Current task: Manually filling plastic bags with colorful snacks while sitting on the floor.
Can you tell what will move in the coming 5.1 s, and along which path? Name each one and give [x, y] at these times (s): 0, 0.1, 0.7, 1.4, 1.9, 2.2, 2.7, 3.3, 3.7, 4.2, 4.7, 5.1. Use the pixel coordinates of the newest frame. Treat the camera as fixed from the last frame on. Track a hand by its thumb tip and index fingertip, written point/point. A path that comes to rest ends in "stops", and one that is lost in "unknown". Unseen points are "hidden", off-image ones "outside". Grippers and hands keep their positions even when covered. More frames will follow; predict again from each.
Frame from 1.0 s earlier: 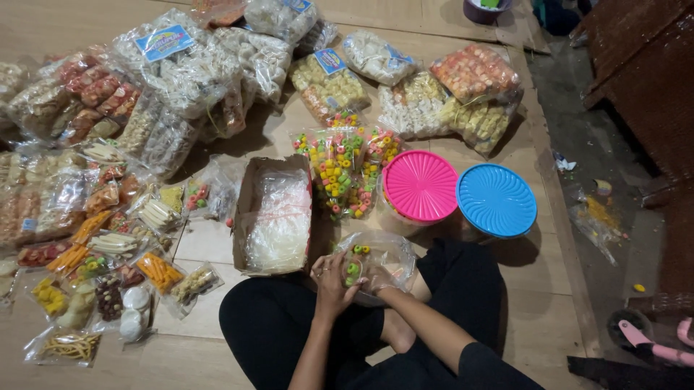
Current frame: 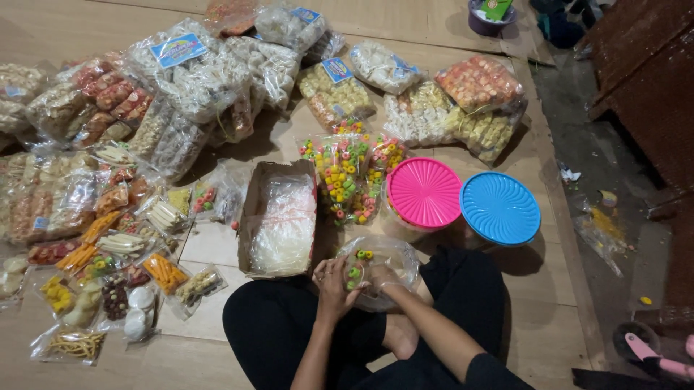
small clear bag of colorful ring snacks: [356, 272] [356, 273] [378, 260] [378, 257] [378, 269] [376, 271] [374, 267] [381, 270] [379, 269] [377, 272] stops
left hand: [367, 287]/[347, 257] [368, 285]/[346, 256] [392, 273]/[366, 240] [391, 271]/[373, 230] [388, 280]/[382, 259] [380, 270]/[376, 253] [385, 269]/[378, 260] [389, 283]/[378, 247] [392, 290]/[383, 259] [389, 284]/[380, 269] [388, 273]/[381, 258] [379, 257]/[378, 249]
right hand: [365, 282]/[368, 283] [367, 276]/[369, 278] [375, 249]/[376, 239] [389, 259]/[390, 248] [395, 259]/[393, 252] [396, 255]/[397, 247] [389, 261]/[390, 251] [392, 254]/[392, 243] [389, 254]/[387, 245] [384, 255]/[383, 242] [380, 263]/[379, 249] [390, 252]/[388, 248]

